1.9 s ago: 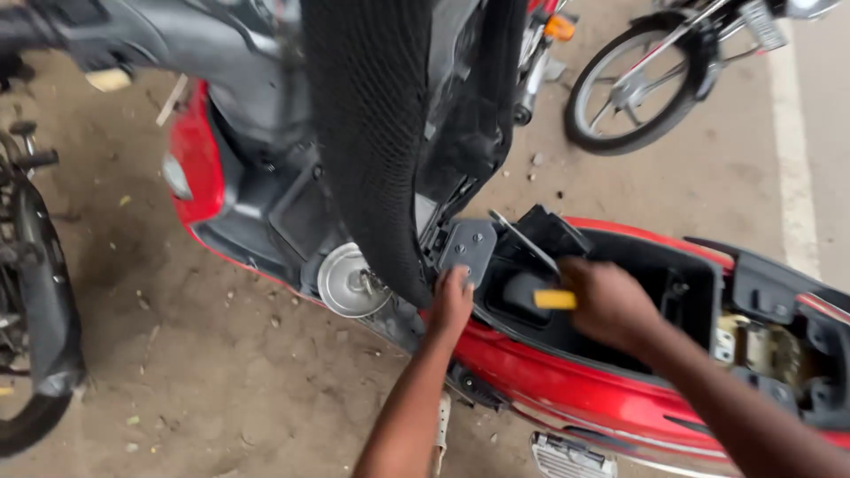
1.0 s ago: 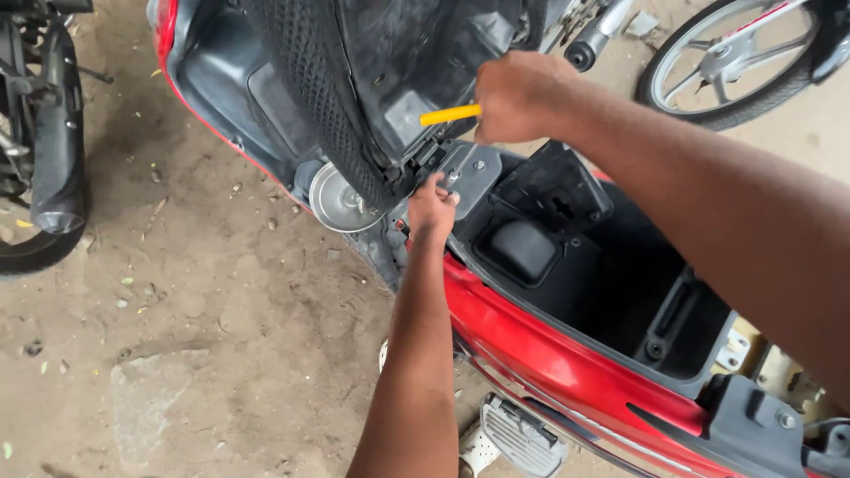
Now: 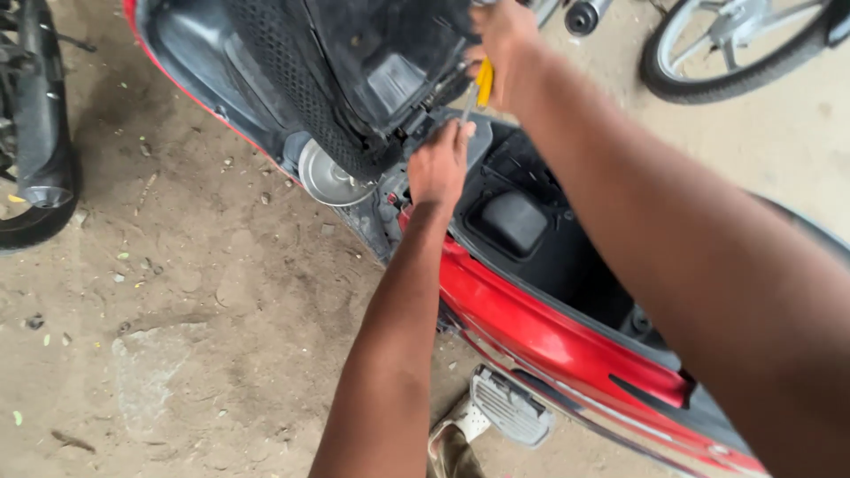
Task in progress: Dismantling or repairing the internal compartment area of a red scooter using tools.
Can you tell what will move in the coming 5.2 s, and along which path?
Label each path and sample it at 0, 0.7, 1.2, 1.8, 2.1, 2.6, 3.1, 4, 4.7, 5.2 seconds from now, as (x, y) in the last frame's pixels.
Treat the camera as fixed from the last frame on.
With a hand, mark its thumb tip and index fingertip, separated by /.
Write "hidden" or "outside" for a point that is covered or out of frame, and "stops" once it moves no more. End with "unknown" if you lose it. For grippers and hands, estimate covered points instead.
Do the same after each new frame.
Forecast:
yellow T-handle socket wrench: (478, 88) (482, 70) (465, 71) (478, 66) (470, 76) (473, 81) (462, 64) (487, 87) (481, 99) (484, 88)
left hand: (471, 127)/(461, 130) (467, 128)/(463, 125) (463, 130)/(462, 127) (463, 131)/(464, 126) (462, 130)/(463, 128) (465, 134)/(464, 131) (461, 128)/(462, 128) (450, 141)/(458, 131) (438, 150)/(449, 142) (446, 154)/(453, 142)
right hand: (461, 47)/(468, 45) (490, 52)/(492, 27) (500, 54)/(455, 40) (496, 25)/outside (507, 60)/(474, 43) (507, 57)/(427, 54) (517, 15)/(495, 6) (542, 22)/outside (687, 156)/(673, 121) unknown

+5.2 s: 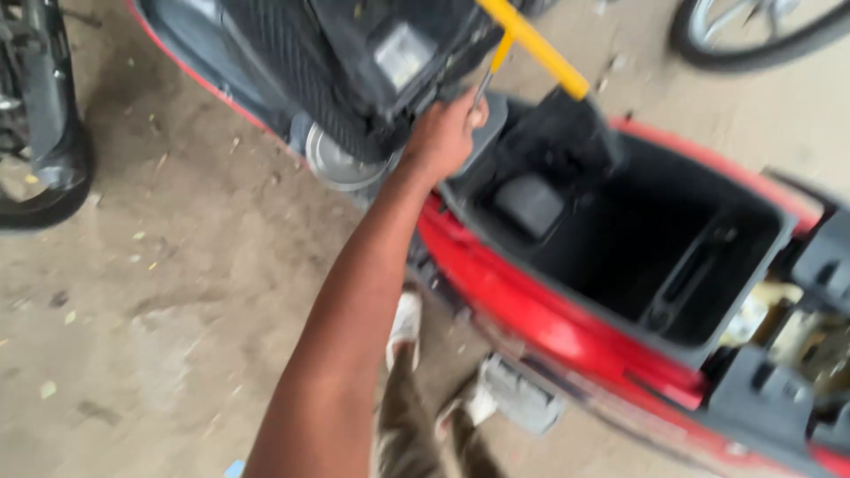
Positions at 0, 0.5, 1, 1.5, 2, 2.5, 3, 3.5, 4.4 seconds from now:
yellow T-handle socket wrench: (505, 46) (500, 46) (480, 45) (491, 41) (474, 49) (477, 45) (478, 51) (484, 85) (481, 71)

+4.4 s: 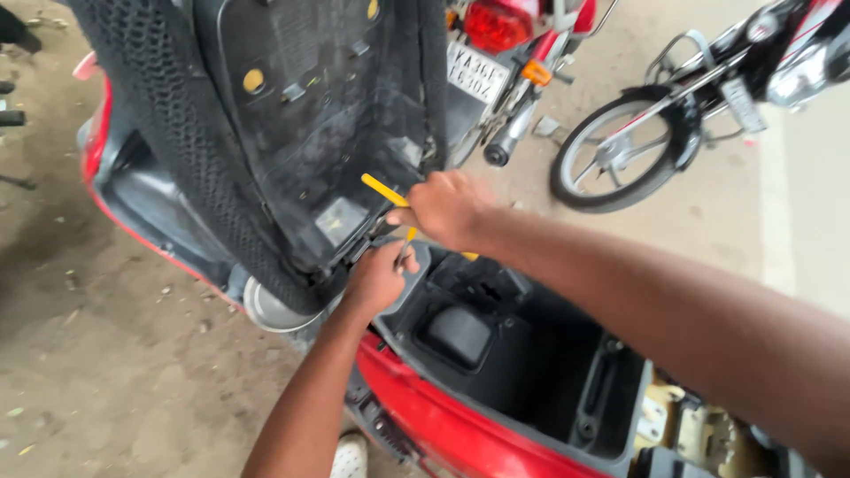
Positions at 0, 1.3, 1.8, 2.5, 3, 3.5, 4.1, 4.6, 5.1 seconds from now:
yellow T-handle socket wrench: (413, 228) (429, 191) (429, 200) (426, 206) (436, 202) (427, 182) (415, 169) (428, 191) (438, 189)
left hand: (397, 263)/(409, 260) (412, 260)/(415, 245) (412, 263)/(414, 253) (414, 263)/(410, 256) (432, 226)/(432, 220) (427, 217)/(427, 208) (422, 212)/(424, 211) (425, 219)/(428, 213) (428, 221)/(435, 213)
right hand: (406, 225)/(426, 212) (424, 189)/(431, 176) (437, 198)/(422, 178) (440, 203)/(424, 198) (439, 179)/(410, 168) (435, 175)/(438, 162) (444, 146)/(465, 144) (461, 175)/(408, 175) (465, 177)/(440, 170)

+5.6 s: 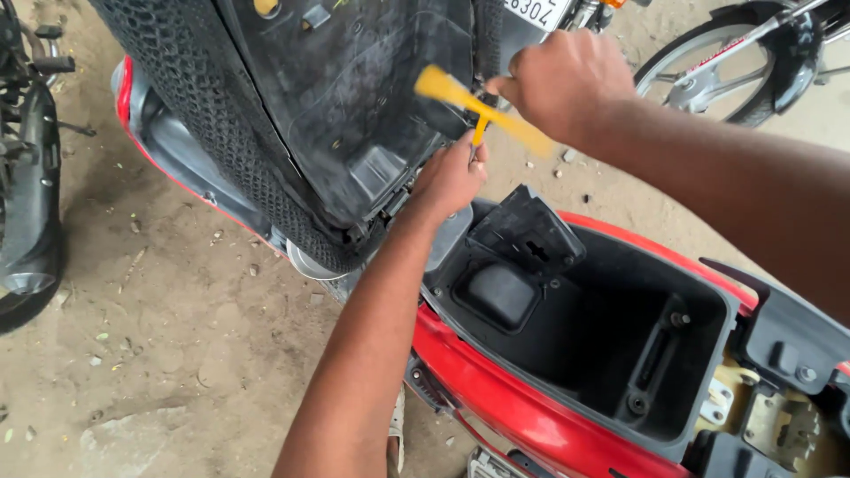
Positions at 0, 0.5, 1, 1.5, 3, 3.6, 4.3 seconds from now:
yellow T-handle socket wrench: (481, 126) (519, 146) (490, 130) (489, 128) (482, 140) (486, 126) (464, 112)
left hand: (480, 165)/(478, 148) (496, 176)/(499, 164) (489, 170)/(486, 142) (478, 165)/(487, 153) (482, 158)/(480, 157) (478, 155)/(478, 157) (463, 156)/(466, 154)
right hand: (503, 105)/(524, 93) (495, 75)/(500, 50) (488, 114)/(519, 103) (508, 110)/(493, 97) (504, 111)/(519, 104) (479, 124)/(496, 103) (514, 95)/(477, 80)

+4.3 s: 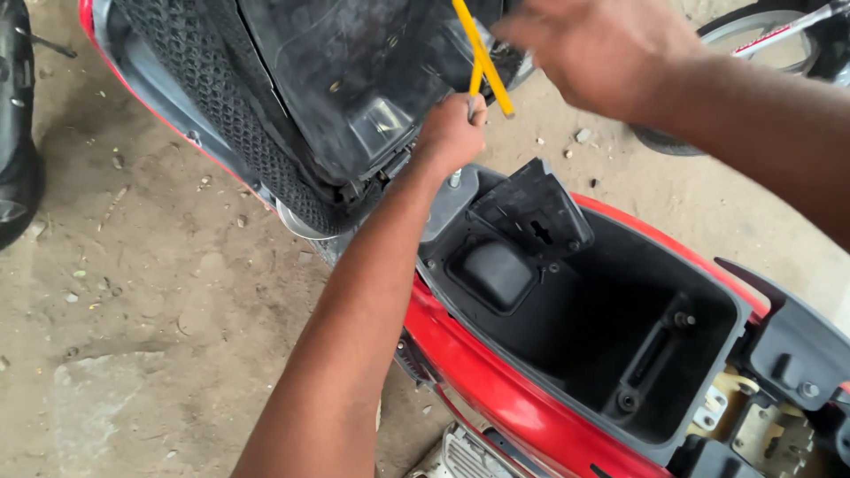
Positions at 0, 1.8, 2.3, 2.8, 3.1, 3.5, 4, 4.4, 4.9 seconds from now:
yellow T-handle socket wrench: (478, 73) (466, 108) (462, 132) (457, 92) (465, 101) (468, 108) (462, 104) (462, 80) (476, 108)
left hand: (472, 122)/(475, 121) (458, 151)/(460, 157) (473, 120)/(476, 129) (459, 120)/(469, 120) (472, 130)/(481, 125) (467, 138)/(472, 114) (464, 138)/(468, 126) (465, 122)/(454, 121) (462, 143)/(468, 127)
right hand: (543, 52)/(504, 30) (461, 102)/(489, 86) unknown

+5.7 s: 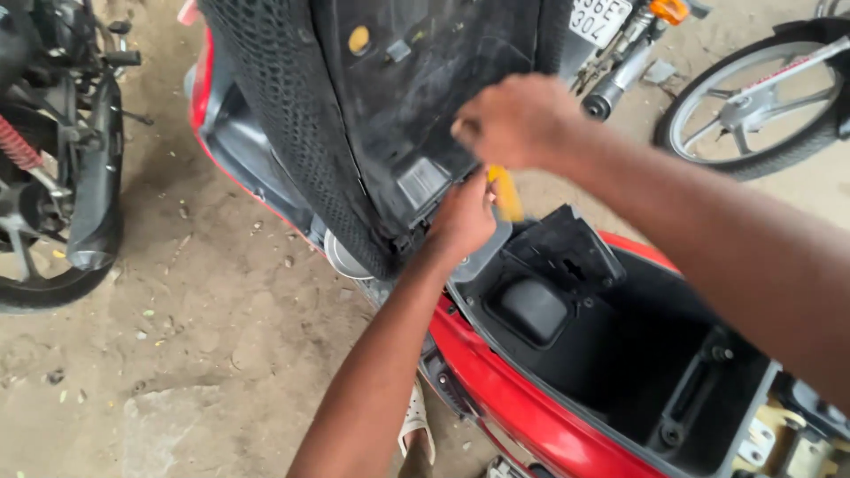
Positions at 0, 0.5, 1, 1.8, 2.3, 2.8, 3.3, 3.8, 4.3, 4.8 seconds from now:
yellow T-handle socket wrench: (497, 175) (507, 158) (505, 147) (503, 149) (494, 150) (508, 149) (504, 157) (497, 140) (497, 149) (500, 153)
left hand: (488, 196)/(495, 170) (486, 194)/(499, 181) (492, 192)/(502, 155) (488, 188)/(499, 160) (492, 182)/(494, 177) (500, 178)/(506, 170) (491, 185)/(499, 179) (499, 173)/(494, 164) (495, 173)/(499, 174) (524, 172)/(497, 144)
right hand: (463, 131)/(472, 131) (463, 132)/(505, 152) (557, 172)/(539, 185) (514, 136)/(495, 114) (519, 134)/(471, 114) (497, 133)/(534, 143) (496, 146)/(509, 119) (520, 141)/(488, 110) (506, 127)/(495, 98) (487, 128)/(499, 105)

